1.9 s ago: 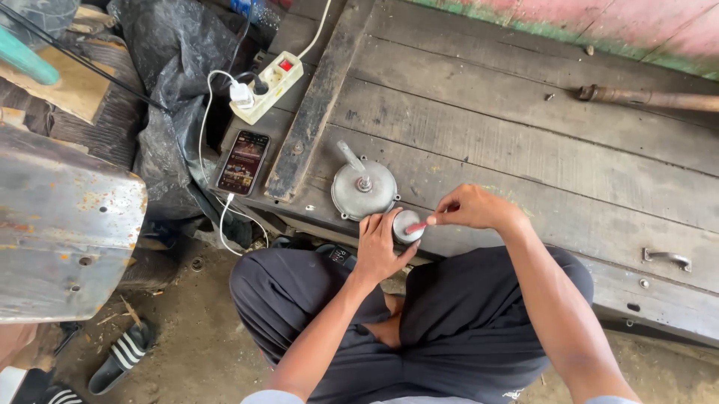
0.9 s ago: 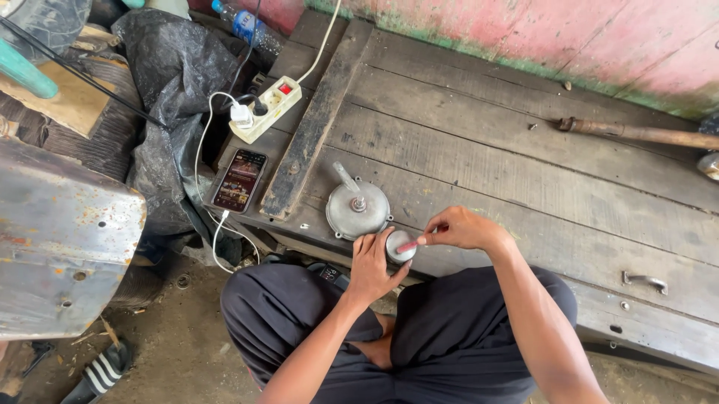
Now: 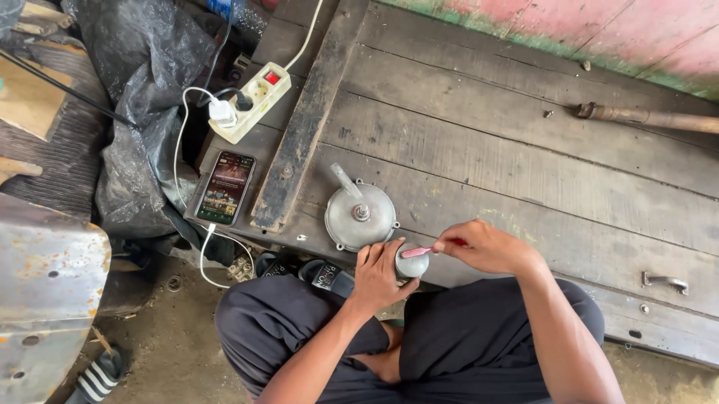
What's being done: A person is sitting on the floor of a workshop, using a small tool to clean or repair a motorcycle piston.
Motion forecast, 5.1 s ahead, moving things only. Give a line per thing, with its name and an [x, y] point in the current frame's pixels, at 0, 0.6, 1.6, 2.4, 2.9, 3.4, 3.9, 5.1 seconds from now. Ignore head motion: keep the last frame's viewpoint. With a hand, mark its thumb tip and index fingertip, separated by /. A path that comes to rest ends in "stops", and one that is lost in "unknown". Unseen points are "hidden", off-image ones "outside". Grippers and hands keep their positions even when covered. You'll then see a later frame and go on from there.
silver metal piston: [411, 260] [412, 260] [413, 258] [422, 247] [427, 245] [429, 244] [427, 245] [421, 249]
red toothbrush: [439, 247] [457, 248] [451, 249] [469, 226] [472, 229] [478, 225] [482, 217] [487, 227]
left hand: [424, 272]/[404, 237] [424, 271]/[405, 236] [426, 270]/[406, 235] [428, 258]/[407, 222] [430, 258]/[411, 221] [434, 257]/[412, 219] [441, 267]/[412, 224] [252, 210]/[227, 198]
right hand: [443, 245]/[444, 255] [449, 254]/[453, 258] [450, 247]/[447, 254] [472, 226]/[472, 227] [474, 230]/[473, 233] [476, 226]/[477, 225] [478, 217]/[480, 213] [481, 227]/[481, 221]

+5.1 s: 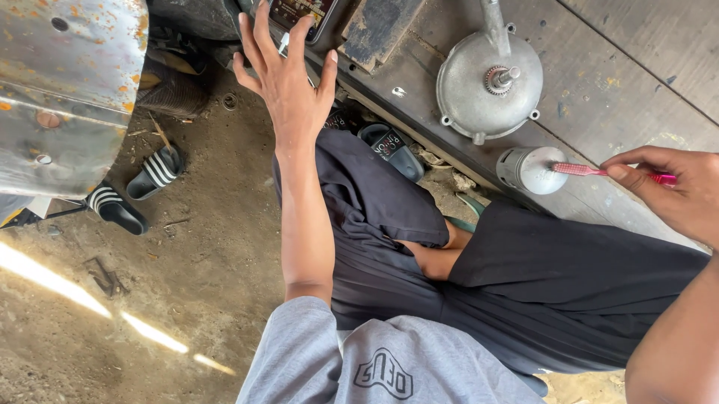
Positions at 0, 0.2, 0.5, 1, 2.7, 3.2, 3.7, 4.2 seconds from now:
silver metal piston: [531, 169] [531, 169] [531, 169] [531, 169] [531, 169] [531, 169] [552, 179] [528, 217]
red toothbrush: [618, 173] [621, 173] [619, 174] [621, 173] [611, 189] [613, 186] [604, 185] [628, 194]
left hand: [337, 49]/[313, 20] [329, 42]/[295, 10] [313, 46]/[284, 22] [443, 110]/[431, 84] unknown
right hand: [611, 171]/[613, 163] [618, 170]/[615, 163] [614, 172]/[614, 164] [614, 172]/[612, 163] [611, 187]/[611, 177] [603, 183]/[612, 181] [592, 185]/[603, 178] [575, 208]/[606, 202]

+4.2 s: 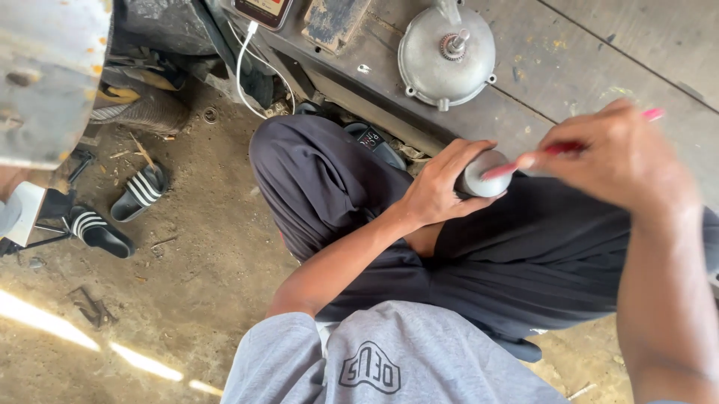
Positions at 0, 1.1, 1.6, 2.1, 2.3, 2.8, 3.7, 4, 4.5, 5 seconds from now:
silver metal piston: [485, 174] [423, 380] outside outside outside outside outside outside outside outside
red toothbrush: [567, 146] [506, 342] [511, 395] [534, 387] [497, 393] [499, 403] outside outside outside outside
left hand: [493, 195]/[491, 143] [380, 340]/[442, 270] outside/[452, 311] outside/[498, 365] outside/[462, 350] [415, 403]/[462, 354] outside outside outside/[575, 400] [474, 381]/[517, 363]
right hand: [526, 164]/[551, 156] [510, 354]/[488, 354] [533, 394]/outside [547, 403]/outside [517, 394]/[496, 400] outside/[489, 397] outside outside outside outside

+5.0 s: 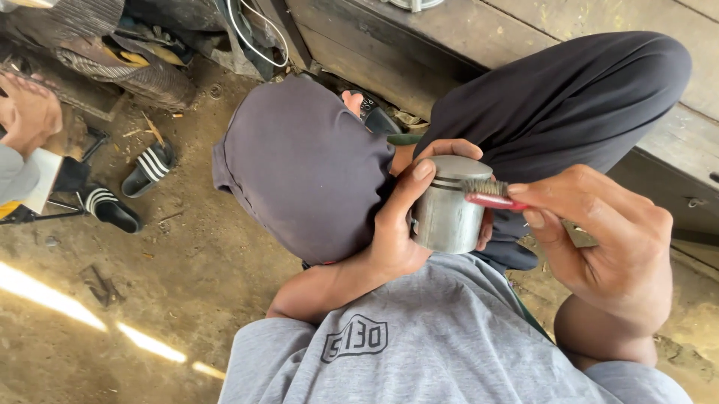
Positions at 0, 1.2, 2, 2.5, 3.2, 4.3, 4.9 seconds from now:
red toothbrush: [532, 208] [546, 267] [552, 193] [553, 185] [551, 180] [525, 200] [519, 217]
left hand: [428, 167]/[471, 153] [420, 164]/[464, 148] [420, 165]/[459, 146] [422, 166]/[460, 144] [425, 167]/[459, 147] [423, 175]/[457, 153] [421, 178]/[456, 153]
right hand: [525, 205]/[519, 194] [523, 295]/[514, 276] [528, 217]/[527, 189] [528, 200]/[529, 177] [524, 192]/[523, 172] [507, 216]/[504, 195] [506, 228]/[497, 210]

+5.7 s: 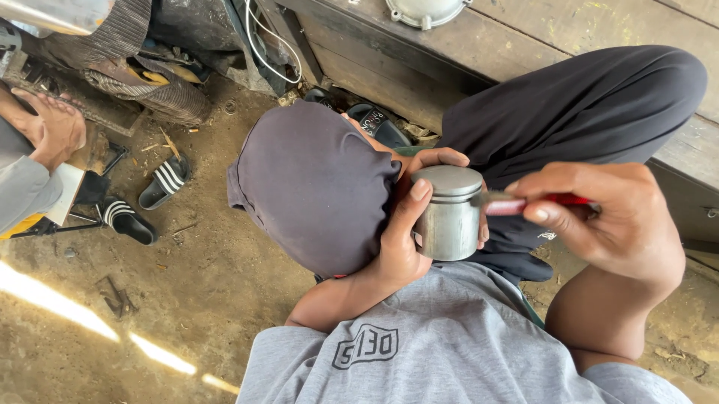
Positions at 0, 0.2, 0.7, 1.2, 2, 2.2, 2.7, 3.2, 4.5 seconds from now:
silver metal piston: [448, 213] [450, 214] [448, 215] [447, 215] [443, 217] [440, 216] [463, 209] [481, 91] [487, 33]
red toothbrush: [547, 202] [547, 204] [528, 235] [545, 199] [531, 222] [519, 230] [545, 203] [571, 108] [558, 76]
left hand: [426, 186]/[460, 161] [426, 186]/[462, 162] [425, 186]/[461, 163] [425, 186]/[460, 163] [421, 188]/[457, 165] [418, 189]/[454, 167] [437, 188]/[461, 153] [491, 124]/[486, 62] unknown
right hand: [524, 220]/[522, 197] [522, 226]/[520, 201] [517, 247]/[511, 226] [520, 217]/[515, 199] [515, 236]/[510, 216] [506, 243]/[499, 226] [531, 209]/[523, 199] [527, 111]/[518, 97] [526, 64]/[523, 58]

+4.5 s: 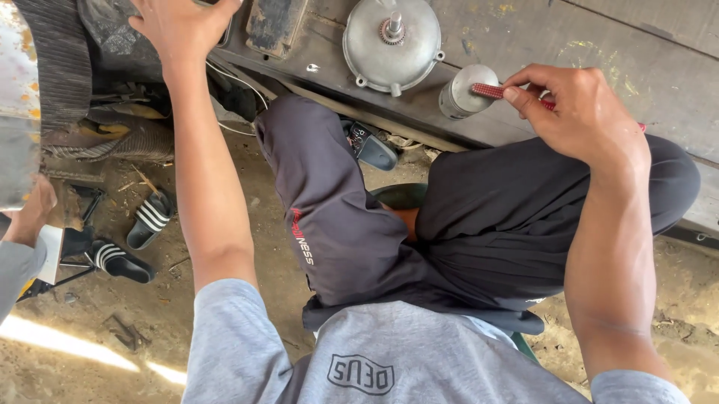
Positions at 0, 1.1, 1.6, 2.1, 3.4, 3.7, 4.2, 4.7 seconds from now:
silver metal piston: [467, 92] [467, 92] [467, 92] [467, 92] [478, 112] stops
red toothbrush: [550, 107] [545, 109] [548, 107] [576, 85] [532, 78] [545, 78] [568, 69] [553, 86]
right hand: [512, 92]/[509, 83] [507, 95]/[505, 86] [510, 94]/[507, 83] [524, 75]/[523, 60] [488, 102]/[486, 92] [495, 101]/[496, 87] [520, 88]/[527, 75] [504, 109]/[502, 92]

